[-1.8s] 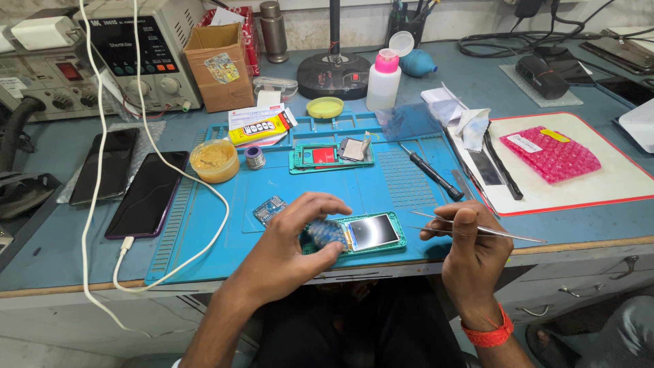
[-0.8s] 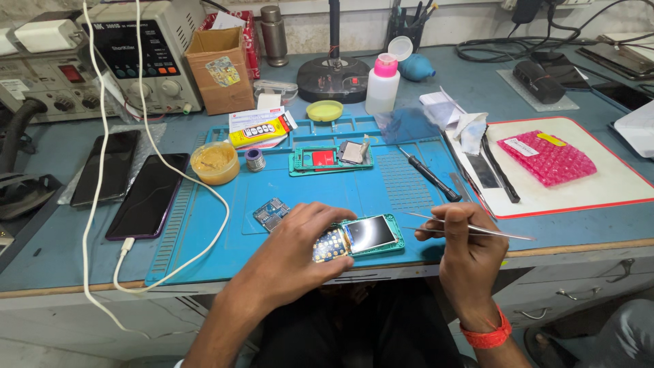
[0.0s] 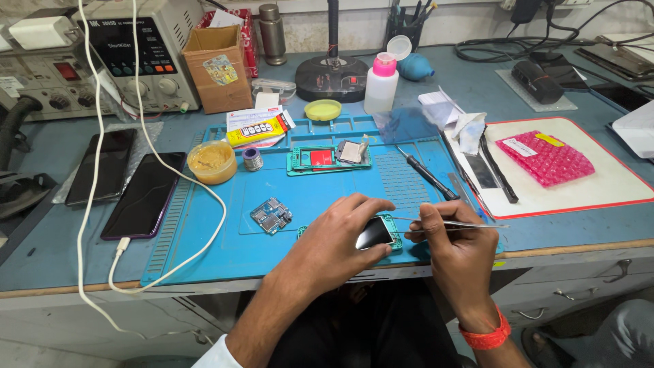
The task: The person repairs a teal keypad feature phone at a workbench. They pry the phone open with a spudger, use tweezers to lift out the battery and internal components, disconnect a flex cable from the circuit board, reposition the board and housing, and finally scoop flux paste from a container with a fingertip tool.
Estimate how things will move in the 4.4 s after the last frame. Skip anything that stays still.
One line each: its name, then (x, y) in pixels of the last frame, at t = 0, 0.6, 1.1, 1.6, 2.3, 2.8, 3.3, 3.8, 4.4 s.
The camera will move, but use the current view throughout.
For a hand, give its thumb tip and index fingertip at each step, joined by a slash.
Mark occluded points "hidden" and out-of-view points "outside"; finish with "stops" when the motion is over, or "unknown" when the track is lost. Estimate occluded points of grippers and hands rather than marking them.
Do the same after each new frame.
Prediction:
metal tweezers: (448, 224) (456, 226) (454, 222) (449, 222) (451, 223) (456, 223) (457, 224) (455, 222) (447, 279)
white-backed phone screen: (373, 234) (351, 226) (323, 240) (337, 244) (325, 247) (328, 243) (335, 237) (346, 236) (347, 239)
left hand: (388, 252)/(390, 206) (361, 251)/(367, 200) (338, 259)/(337, 219) (354, 263)/(355, 224) (324, 272)/(330, 229) (335, 262)/(339, 221) (343, 254)/(334, 226) (355, 249)/(350, 229) (354, 249)/(348, 236)
right hand: (425, 209)/(422, 216) (434, 215)/(427, 215) (431, 215)/(426, 209) (427, 218)/(425, 212) (427, 217)/(424, 212) (432, 214)/(430, 208) (432, 215)/(429, 209) (432, 216)/(428, 210) (419, 263)/(421, 253)

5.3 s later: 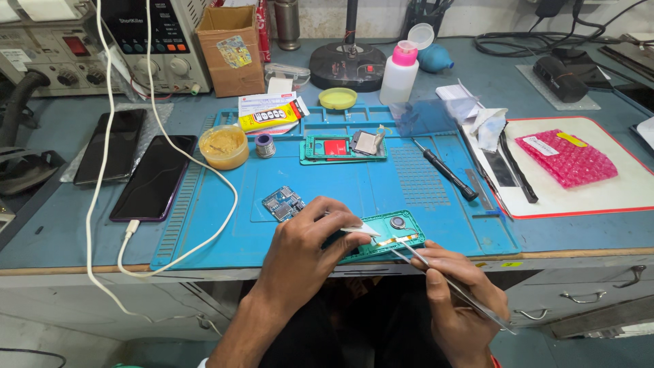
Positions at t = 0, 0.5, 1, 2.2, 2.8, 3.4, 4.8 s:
metal tweezers: (454, 285) (440, 285) (448, 284) (519, 283) (471, 239) (429, 176) (392, 81)
teal phone housing with speaker: (376, 237) (375, 238) (375, 239) (371, 237) (378, 171) (363, 172) (362, 137)
white-backed phone screen: (360, 230) (360, 230) (364, 217) (342, 241) (363, 181) (376, 228) (405, 239)
blue circuit board with flex cable: hidden hidden hidden hidden hidden (374, 214) (396, 218)
left hand: (365, 240)/(357, 228) (367, 241)/(357, 228) (372, 227)/(364, 213) (349, 265)/(367, 205) (371, 202)/(368, 155) (361, 188)/(363, 169) (384, 212)/(393, 193)
right hand: (429, 266)/(432, 258) (412, 266)/(416, 260) (424, 264)/(426, 253) (504, 266)/(498, 260) (481, 228)/(455, 232) (402, 197)/(396, 171) (374, 105)/(375, 101)

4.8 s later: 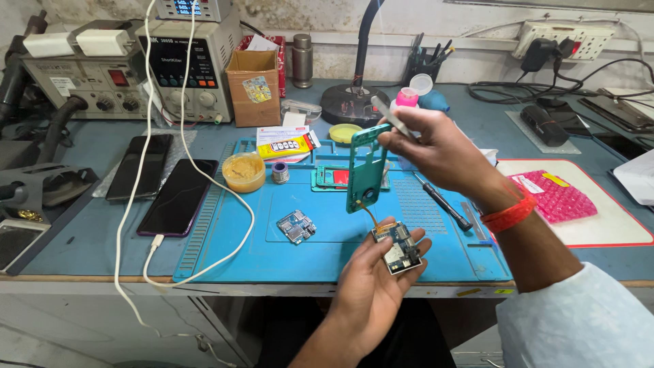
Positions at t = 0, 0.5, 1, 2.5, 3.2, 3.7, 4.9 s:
metal tweezers: (395, 121) (385, 138) (423, 108) (421, 87) (394, 114) (336, 147) (330, 184)
teal phone housing with speaker: (367, 169) (343, 181) (372, 158) (394, 149) (387, 176) (353, 197) (344, 224)
white-backed phone screen: (405, 267) (379, 242) hidden (362, 240) (368, 251) (358, 261) (357, 264)
blue circuit board with flex cable: (396, 246) (370, 229) (370, 232) (381, 251) (402, 256) (396, 260) (393, 266)
left hand: (385, 240)/(394, 222) (376, 241)/(375, 221) (363, 237)/(370, 215) (370, 253)/(382, 221) (379, 271)/(378, 236) (363, 281)/(367, 254) (359, 281)/(361, 256)
right hand: (379, 141)/(379, 137) (369, 154)/(361, 150) (408, 125)/(405, 136) (415, 102)/(407, 110) (390, 138)/(389, 143) (340, 166)/(343, 156) (321, 196)/(311, 183)

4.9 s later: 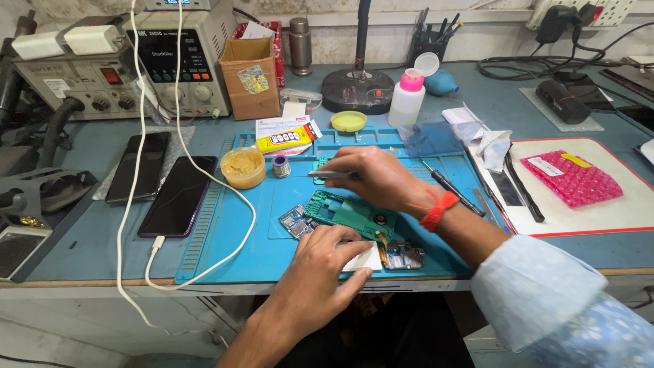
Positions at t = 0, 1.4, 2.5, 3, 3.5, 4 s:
metal tweezers: (335, 175) (439, 246) (430, 246) (475, 241) (449, 214) (418, 189)
teal phone housing with speaker: (350, 215) (361, 234) (354, 255) (354, 252) stops
blue circuit board with flex cable: (403, 257) (408, 270) (409, 271) (405, 261) stops
left hand: (367, 273)/(369, 247) (351, 256)/(359, 228) (351, 288)/(357, 238) (347, 281)/(354, 236) (345, 277)/(350, 236) (346, 274)/(349, 237)
right hand: (326, 188)/(315, 175) (427, 286)/(418, 259) (434, 326)/(420, 277) (475, 288)/(472, 271) (449, 268)/(445, 229) (432, 277)/(433, 241)

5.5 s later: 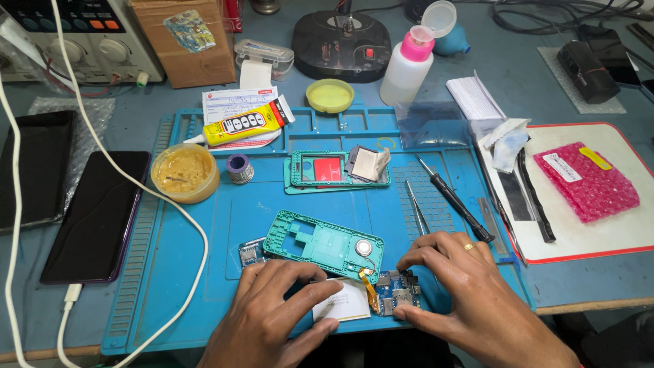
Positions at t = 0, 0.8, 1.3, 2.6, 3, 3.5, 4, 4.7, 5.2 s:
teal phone housing with speaker: (323, 245) (323, 245) (315, 245) (309, 259) (310, 259) (310, 261) (307, 264) (305, 265) (306, 260)
left hand: (333, 326)/(336, 284) (332, 320)/(332, 284) (327, 312)/(327, 286) (328, 312)/(328, 281) (347, 342)/(345, 259) (340, 331)/(335, 263) (341, 331)/(335, 264) (339, 327)/(336, 263) (259, 307)/(261, 257)
right hand: (401, 317)/(406, 271) (400, 282)/(390, 257) (396, 275)/(383, 261) (429, 272)/(424, 259) (411, 284)/(405, 266) (415, 283)/(407, 267) (417, 283)/(408, 268) (417, 282)/(408, 266) (423, 297)/(394, 278)

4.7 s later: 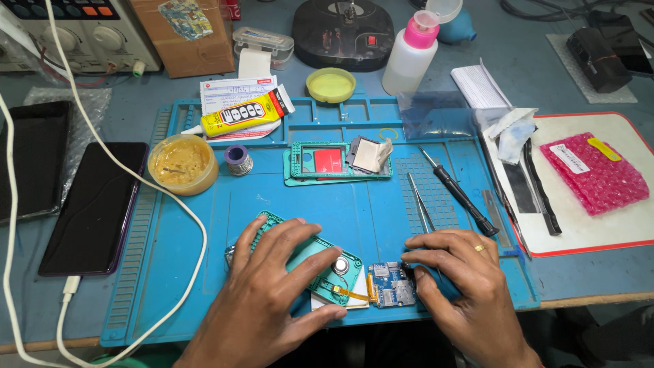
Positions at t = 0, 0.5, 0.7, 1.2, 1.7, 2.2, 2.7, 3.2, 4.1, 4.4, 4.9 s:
teal phone housing with speaker: (306, 258) (307, 252) (307, 252) (307, 252) (307, 252) (307, 252) (314, 249) (310, 253) (290, 289) stops
small blue circuit board: (231, 256) (231, 256) (231, 256) (251, 250) (251, 229) hidden hidden hidden (252, 226) stops
left hand: (340, 319)/(337, 256) (260, 299)/(262, 250) (261, 291)/(248, 227) (252, 270)/(252, 222) (237, 256)/(251, 220) (275, 265)/(291, 219) (288, 270)/(316, 207) (280, 273)/(304, 214) (264, 322)/(278, 259) (262, 322)/(276, 261) (262, 322)/(279, 268)
right hand: (419, 275)/(410, 259) (425, 290)/(396, 271) (423, 289)/(397, 264) (428, 284)/(413, 260) (428, 278)/(417, 262) (435, 298)/(410, 279) (437, 286)/(428, 282) (436, 283)/(430, 277) (437, 280)/(427, 271) (418, 283)/(411, 255) (390, 303)/(394, 258)

